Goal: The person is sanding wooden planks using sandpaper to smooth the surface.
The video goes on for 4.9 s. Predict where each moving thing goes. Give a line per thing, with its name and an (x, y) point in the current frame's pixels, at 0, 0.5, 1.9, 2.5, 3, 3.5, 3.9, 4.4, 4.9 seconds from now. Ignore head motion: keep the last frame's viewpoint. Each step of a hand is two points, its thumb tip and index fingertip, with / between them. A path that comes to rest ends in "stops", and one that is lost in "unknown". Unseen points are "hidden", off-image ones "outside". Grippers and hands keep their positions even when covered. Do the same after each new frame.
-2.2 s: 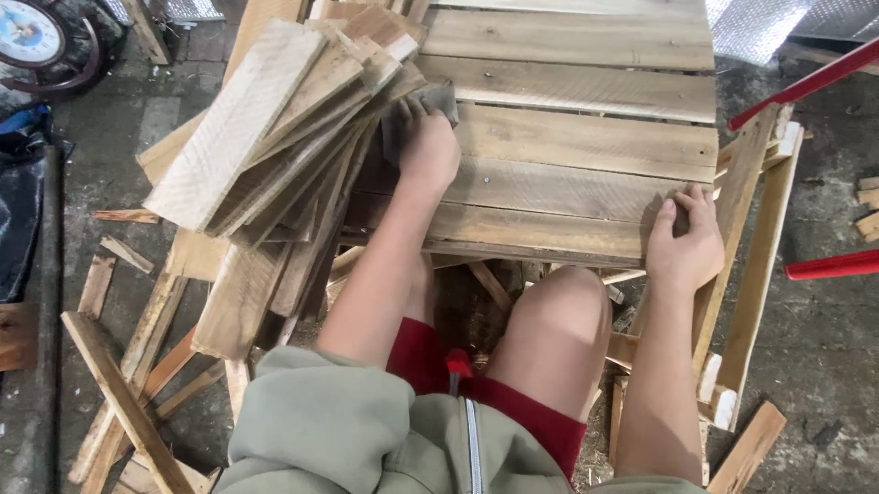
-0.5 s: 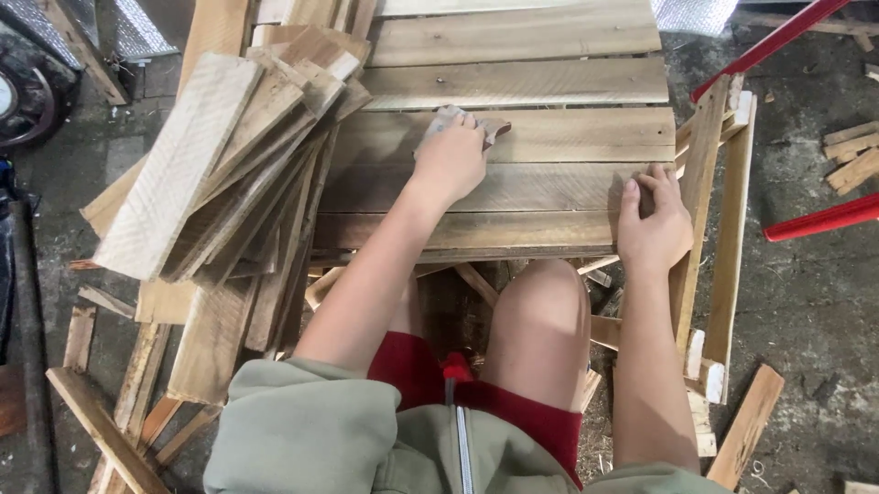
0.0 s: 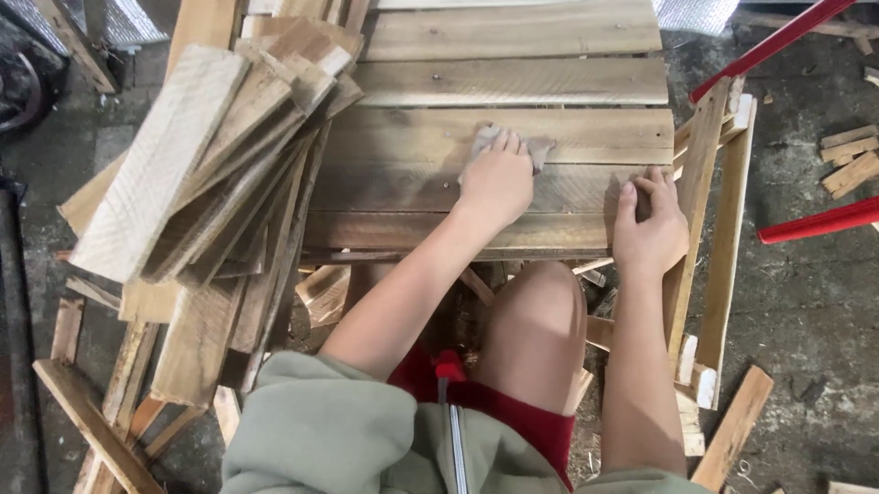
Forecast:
gray sandpaper sheet: (510, 148) (496, 163) (487, 146) (492, 105) (542, 80) (518, 55) (499, 1) (576, 8) outside
left hand: (521, 170)/(521, 145) (510, 178)/(511, 151) (511, 163)/(506, 129) (518, 123)/(511, 96) (547, 108)/(560, 84) (527, 71)/(530, 54) (509, 20)/outside (582, 30)/(590, 18) outside
right hand: (625, 188)/(635, 183) (629, 190)/(639, 183) (634, 193)/(640, 186) (644, 190)/(648, 185) (637, 190)/(642, 184) (640, 183)/(647, 179) (653, 182)/(655, 180) (651, 187)/(653, 185) (652, 193)/(654, 190)

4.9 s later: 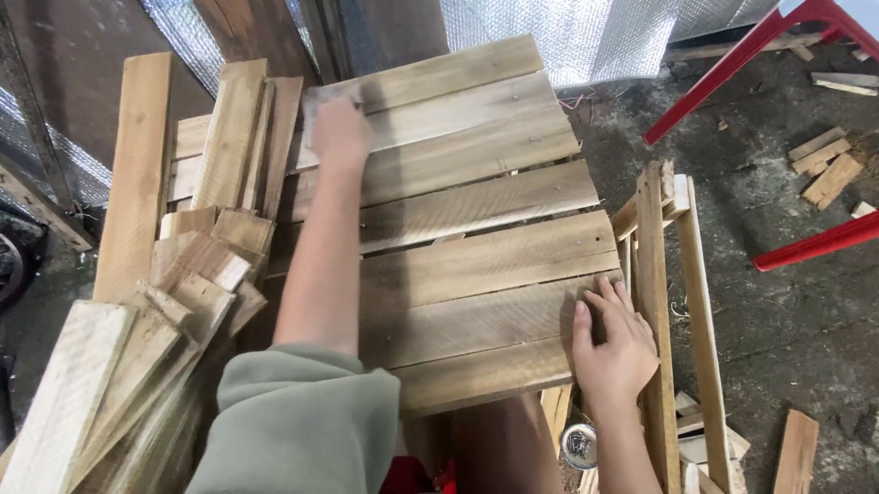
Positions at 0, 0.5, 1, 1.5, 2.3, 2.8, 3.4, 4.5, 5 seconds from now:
gray sandpaper sheet: (332, 107) (375, 75) (389, 82) (461, 180) (505, 270) (442, 247) (442, 236) (445, 304) (432, 314)
left hand: (349, 113)/(356, 109) (383, 88)/(392, 80) (400, 98)/(404, 84) (471, 209)/(476, 184) (512, 304)/(527, 273) (451, 277)/(459, 244) (463, 272)/(455, 231) (448, 337)/(462, 300) (436, 354)/(444, 311)
right hand: (585, 308)/(586, 301) (584, 312)/(586, 304) (587, 300)/(590, 292) (582, 306)/(586, 299) (581, 306)/(585, 301) (564, 307)/(580, 302) (567, 304)/(578, 297) (569, 302)/(573, 299) (566, 304)/(567, 299)

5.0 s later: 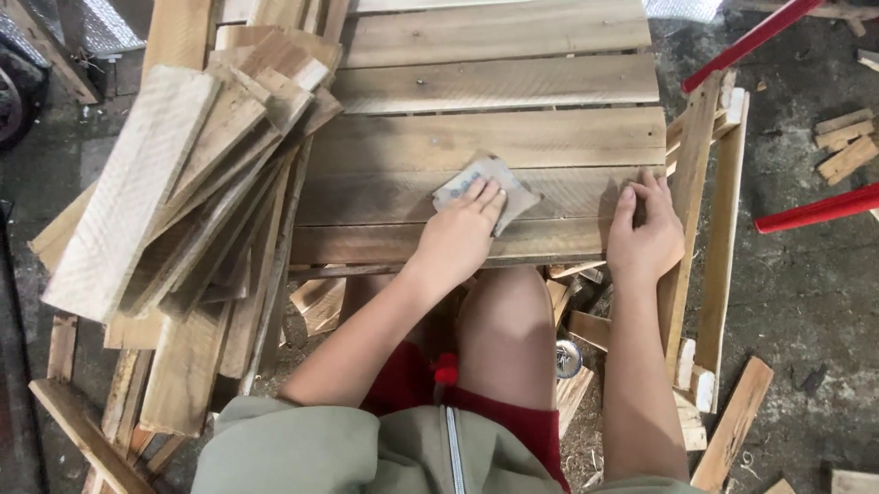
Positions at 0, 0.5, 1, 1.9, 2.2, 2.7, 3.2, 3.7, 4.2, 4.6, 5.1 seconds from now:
gray sandpaper sheet: (486, 191) (407, 216) (388, 206) (394, 211) (398, 203) (409, 219) (412, 224) (392, 192) (452, 196) (378, 169) (422, 153)
left hand: (483, 230)/(499, 190) (420, 245)/(420, 215) (393, 246)/(419, 203) (398, 251)/(425, 216) (391, 245)/(419, 207) (392, 253)/(434, 223) (406, 266)/(440, 227) (403, 219)/(419, 192) (460, 228)/(474, 196) (401, 192)/(403, 163) (436, 189)/(445, 147)
right hand: (625, 191)/(627, 188) (627, 193)/(627, 190) (627, 193)/(626, 190) (628, 191)/(629, 187) (630, 192)/(629, 187) (643, 190)/(632, 185) stops

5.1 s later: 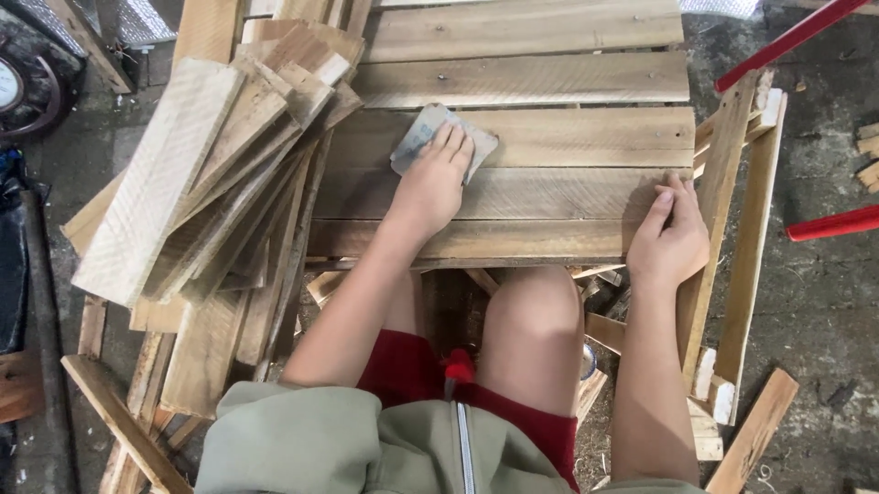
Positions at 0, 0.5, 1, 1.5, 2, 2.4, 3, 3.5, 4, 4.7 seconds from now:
gray sandpaper sheet: (444, 144) (440, 110) (532, 156) (533, 205) (502, 241) (431, 218) (467, 245) (460, 266) (521, 253) (540, 241)
short pale wooden plank: (161, 180) (161, 180) (161, 180) (161, 180) (161, 180) (161, 180) (161, 180) (161, 180) (161, 180) (128, 155)
left hand: (456, 182)/(467, 140) (450, 121)/(456, 112) (538, 186)/(561, 161) (536, 225)/(562, 212) (487, 275)/(528, 243) (441, 247)/(454, 219) (469, 279)/(472, 256) (415, 332)/(394, 295) (237, 257)/(73, 153) (93, 200)/(76, 180)
right hand: (666, 191)/(655, 192) (668, 190)/(658, 191) (664, 189)/(658, 190) (665, 189)/(659, 189) (656, 193)/(653, 193) (652, 185)/(648, 187) (536, 274)/(553, 200) (506, 299)/(495, 276) (545, 281)/(554, 264) (566, 267)/(576, 253)

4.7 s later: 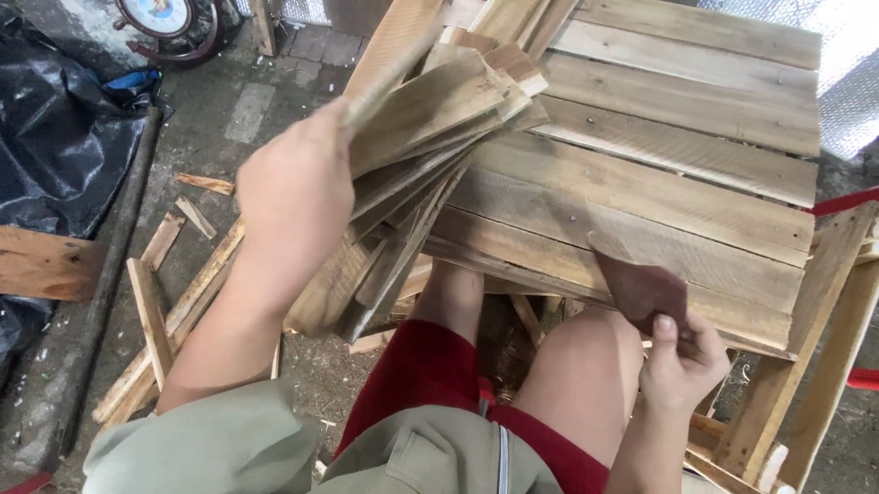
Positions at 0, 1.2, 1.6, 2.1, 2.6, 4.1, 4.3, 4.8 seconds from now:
gray sandpaper sheet: (641, 288) (641, 263) (619, 273) (616, 272) (609, 271) (615, 252) (577, 271) (638, 246)
short pale wooden plank: (378, 93) (577, 303) (576, 305) (576, 304) (572, 301) (583, 292) (587, 292) (582, 299)
left hand: (342, 119)/(333, 99) (512, 341)/(519, 334) (517, 342)/(523, 333) (517, 340)/(523, 331) (512, 336)/(517, 327) (515, 316)/(521, 324) (514, 320)/(519, 329) (517, 325)/(520, 329)
right hand: (662, 320)/(674, 310) (600, 303)/(605, 274) (556, 330)/(587, 287) (583, 321)/(583, 302) (646, 338)/(634, 304) (611, 292)/(617, 265) (593, 313)/(589, 296) (633, 288)/(639, 261)

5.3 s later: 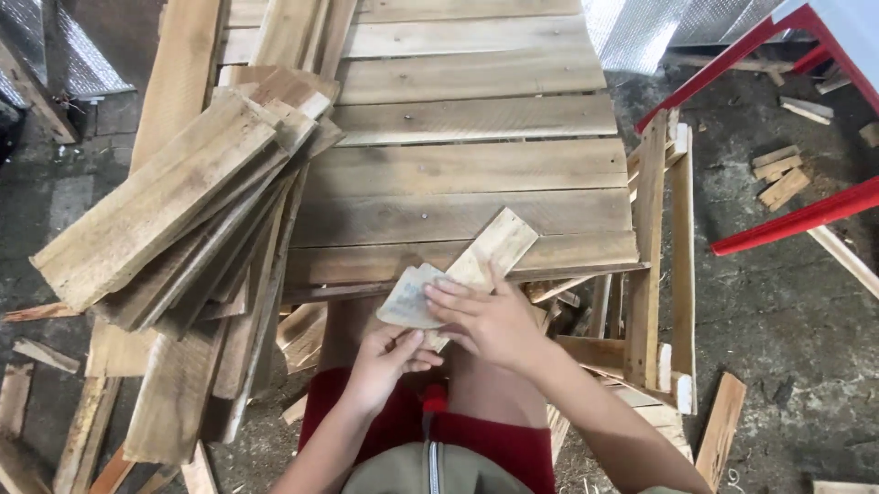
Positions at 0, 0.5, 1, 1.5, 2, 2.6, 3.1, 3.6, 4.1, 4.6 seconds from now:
gray sandpaper sheet: (418, 298) (463, 241) (526, 208) (492, 207) (449, 281) (553, 205) (502, 246) (505, 277) (507, 267) (461, 285)
short pale wooden plank: (471, 277) (472, 277) (478, 275) (477, 274) (493, 270) (511, 275) (507, 279) (500, 279) (502, 271) (498, 265)
left hand: (416, 337)/(427, 330) (420, 335)/(431, 335) (425, 338)/(434, 336) (441, 340)/(438, 317) (437, 335)/(428, 311) (441, 332)/(443, 308) (437, 330)/(445, 306) (425, 301)/(435, 298) (428, 319)/(429, 310) (434, 311)/(442, 306)
right hand: (443, 336)/(431, 305) (485, 261)/(472, 248) (523, 245)/(528, 227) (501, 242)/(497, 225) (487, 313)/(465, 284) (555, 248)/(556, 222) (514, 279)/(504, 257) (514, 318)/(509, 285) (519, 300)/(509, 276) (475, 312)/(450, 303)

